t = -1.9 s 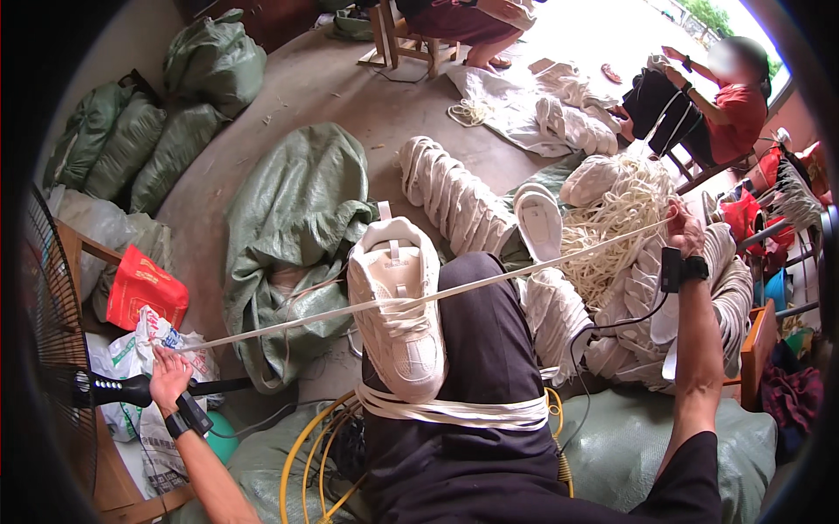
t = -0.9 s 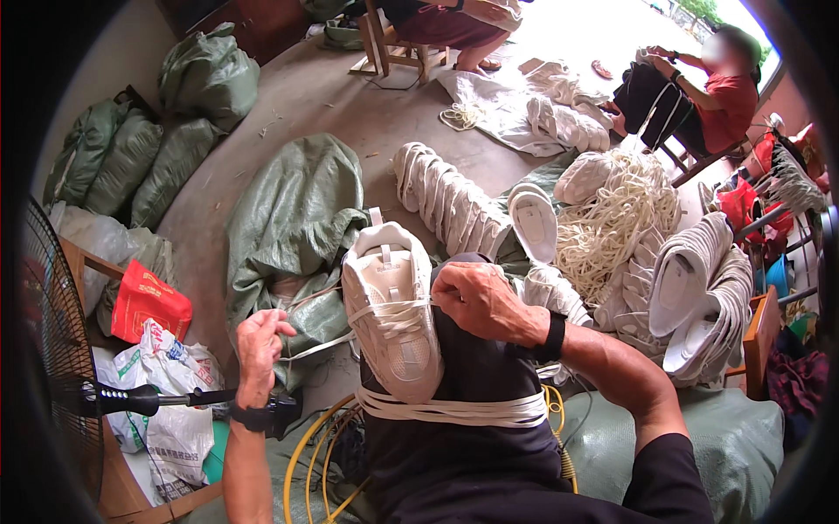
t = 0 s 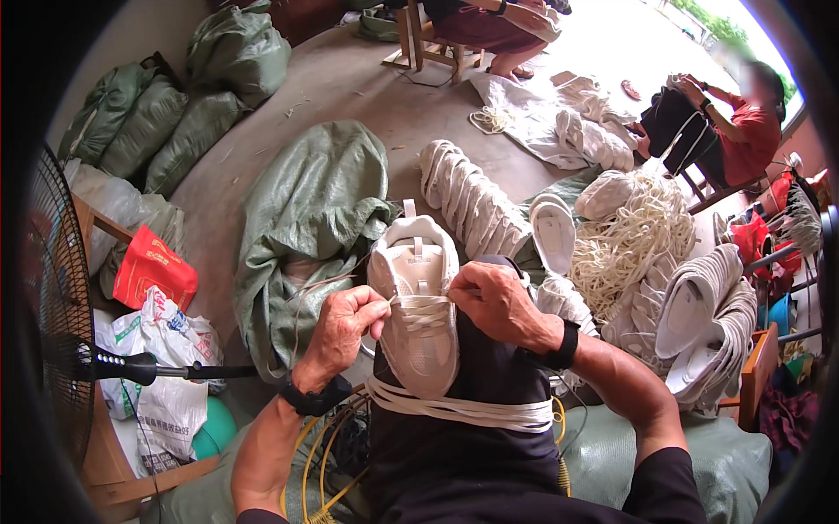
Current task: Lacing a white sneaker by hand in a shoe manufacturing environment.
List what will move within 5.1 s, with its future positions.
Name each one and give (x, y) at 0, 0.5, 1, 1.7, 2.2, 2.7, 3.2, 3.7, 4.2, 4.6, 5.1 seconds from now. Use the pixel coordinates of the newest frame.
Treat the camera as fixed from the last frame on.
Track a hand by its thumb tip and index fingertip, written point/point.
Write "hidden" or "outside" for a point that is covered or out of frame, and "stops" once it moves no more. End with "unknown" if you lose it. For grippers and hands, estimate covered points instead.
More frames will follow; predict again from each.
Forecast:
white shoelace: (419, 304) (421, 304) (421, 304) (419, 312) (419, 313) (421, 312) (416, 316) (411, 317) (426, 311) (407, 322) (419, 319)
white sneaker upper: (416, 308) (416, 308) (417, 308) (417, 312) (418, 312) (418, 311) (414, 314) (411, 315) (413, 310) (416, 319) (424, 326)
left hand: (384, 303)/(386, 318) (384, 305)/(387, 320) (393, 299)/(388, 310) (397, 300)/(394, 293) (402, 299)/(394, 292) (396, 244)/(400, 251) (404, 248)/(410, 242) (405, 256)/(408, 245) (399, 248)/(409, 254) (404, 259)/(403, 266) (406, 294)/(401, 284)
right hand: (458, 294)/(462, 294) (456, 294)/(462, 290) (461, 295)/(462, 288) (446, 293)/(453, 290) (436, 296)/(440, 288) (451, 295)/(446, 287) (441, 295)/(440, 289) (432, 304)/(428, 295) (382, 389)/(377, 380) (396, 268)/(401, 270) (371, 257)/(377, 247)

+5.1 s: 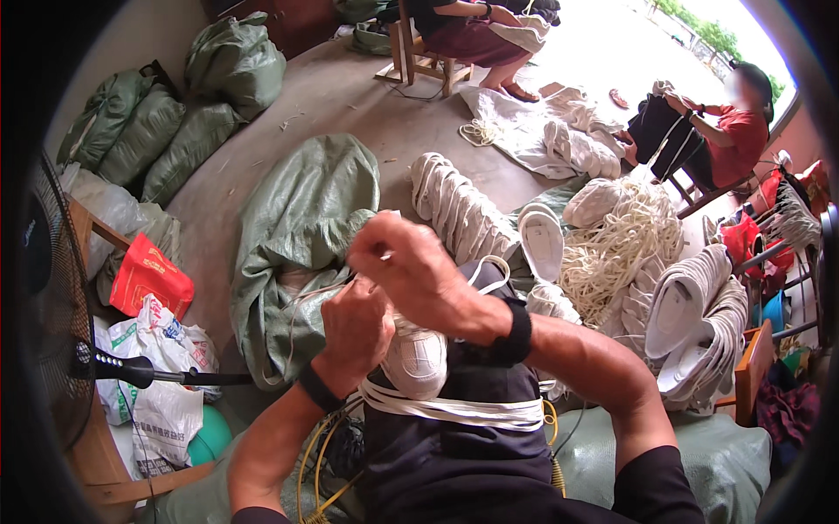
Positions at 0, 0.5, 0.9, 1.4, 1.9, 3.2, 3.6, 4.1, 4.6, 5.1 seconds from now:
white shoelace: (406, 322) (415, 313) (417, 311) (413, 314) (415, 300) (421, 298) (430, 295) (417, 304) (413, 302) (411, 296)
white sneaker upper: (410, 327) (410, 316) (411, 314) (408, 317) (403, 315) stops
left hand: (394, 300)/(389, 290) (389, 302)/(387, 304) (400, 296)/(397, 292) (402, 296)/(399, 296) (386, 291)/(385, 286) (377, 304)/(382, 317) (380, 296)/(395, 310) (395, 292)/(396, 278) (385, 295)/(377, 290) (246, 270)/(243, 272)
right hand: (360, 262)/(365, 253) (409, 268)/(416, 261) (422, 272)/(426, 267) (425, 295)/(425, 276) (518, 240)/(512, 226) (625, 234)/(633, 243) (656, 241)/(657, 245) (466, 308)/(474, 303) (445, 323)/(452, 318) (475, 295)/(475, 288)

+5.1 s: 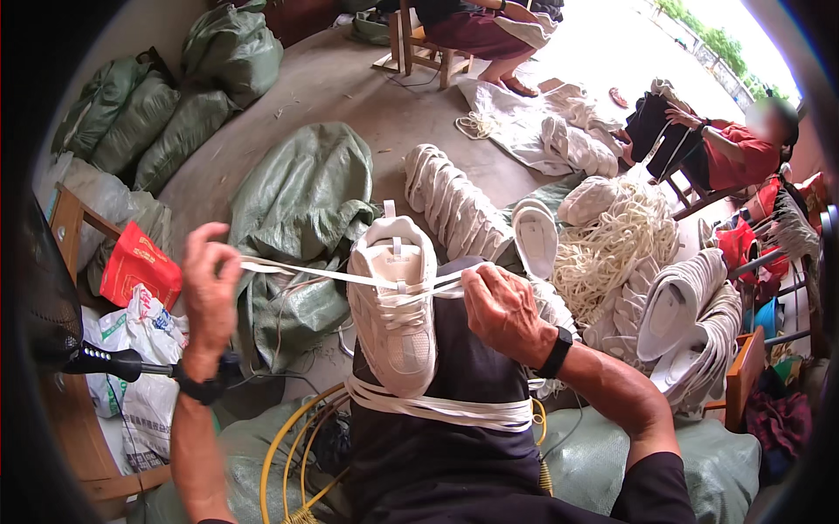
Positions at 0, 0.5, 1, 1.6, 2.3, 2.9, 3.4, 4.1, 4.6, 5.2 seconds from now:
left hand: (235, 260)/(231, 262) (154, 289)/(152, 289) (386, 291)/(382, 281) (380, 294)/(369, 290) (342, 292)/(358, 321) (252, 279)/(259, 280) (166, 350)/(169, 347) (258, 302)/(259, 293) (358, 291)/(363, 303) (367, 294)/(367, 310)
right hand: (469, 291)/(469, 284) (442, 304)/(449, 300) (455, 288)/(459, 287) (485, 279)/(485, 274) (619, 250)/(619, 242) (661, 239)/(655, 233) (490, 250)/(483, 250) (437, 278)/(440, 282) stops

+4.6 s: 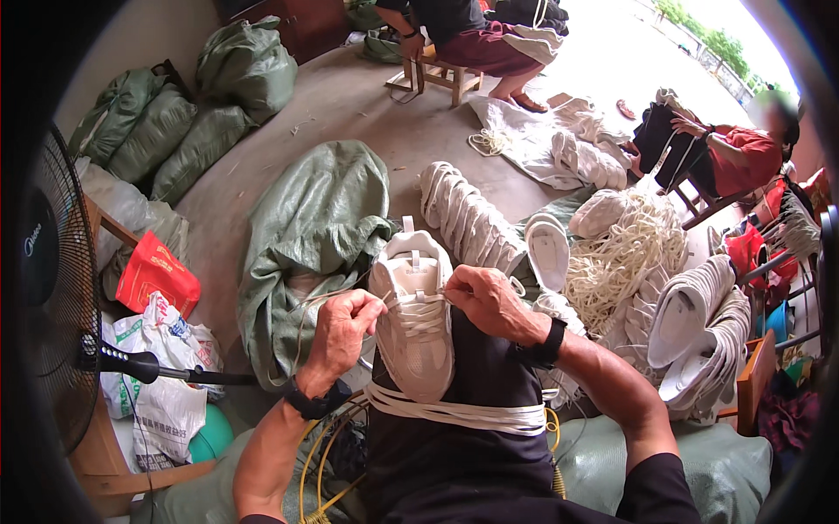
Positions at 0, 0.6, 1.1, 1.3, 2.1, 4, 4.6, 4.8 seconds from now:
left hand: (379, 301)/(383, 312) (387, 304)/(386, 320) (392, 302)/(399, 283) (390, 311)/(389, 301) (410, 261)/(414, 266) (395, 244)/(400, 250) (369, 246)/(373, 249) (352, 250)/(358, 252)
right hand: (451, 293)/(455, 292) (452, 294)/(456, 293) (452, 293)/(443, 281) (450, 306)/(453, 292) (394, 238)/(400, 236) (465, 303)/(468, 303) (458, 314)/(462, 308) (458, 316)/(466, 310)

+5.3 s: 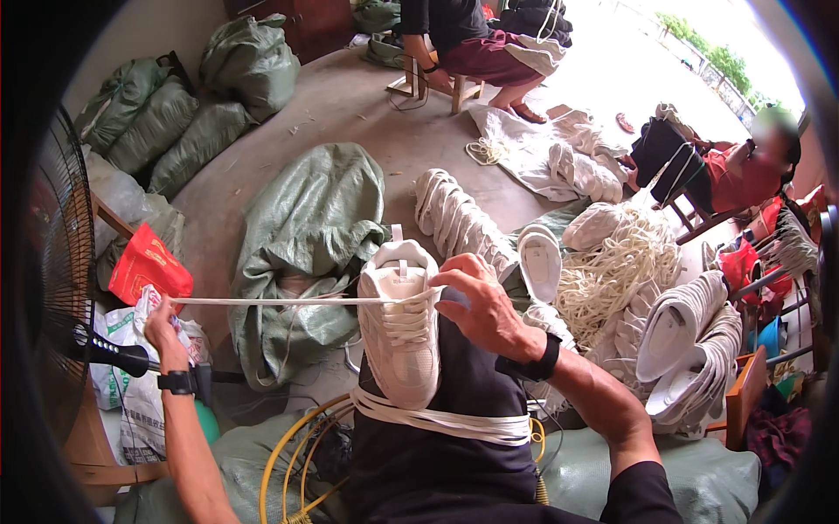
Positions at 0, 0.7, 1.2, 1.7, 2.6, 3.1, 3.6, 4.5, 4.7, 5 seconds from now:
white shoelace: (402, 301) (414, 310) (418, 309) (412, 300) (409, 300) (414, 299) (409, 300) (399, 304) (406, 304) (410, 303)
left hand: (170, 291)/(177, 302) (398, 302)/(397, 292) (399, 298)/(397, 297) (358, 300)/(347, 309) (357, 297)/(367, 306) (284, 277)/(290, 276) (198, 309)/(203, 302) (191, 308)/(193, 305) (237, 296)/(244, 294) (307, 290)/(312, 288)
right hand: (442, 312)/(437, 288) (454, 326)/(461, 316) (464, 323)/(472, 319) (504, 280)/(509, 283) (595, 253)/(590, 247) (611, 248)/(605, 242) (638, 247)/(631, 242) (451, 301)/(452, 301) stops

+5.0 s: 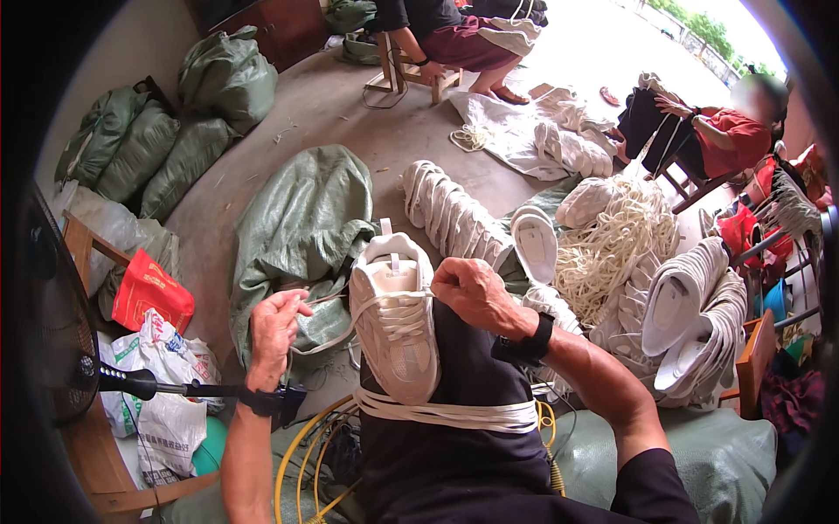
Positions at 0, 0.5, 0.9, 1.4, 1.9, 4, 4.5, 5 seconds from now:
left hand: (296, 298)/(302, 294) (359, 302)/(361, 306) (361, 300)/(362, 308) (368, 294)/(364, 293) (363, 305)/(368, 293) (378, 268)/(380, 272) (366, 320)/(368, 329) (334, 299)/(343, 312)
right hand: (437, 287)/(437, 287) (429, 289)/(438, 288) (429, 288)/(438, 288) (430, 290)/(436, 287) (428, 294)/(425, 281) (531, 212)/(532, 214) (522, 226)/(521, 231) (530, 228)/(530, 231)

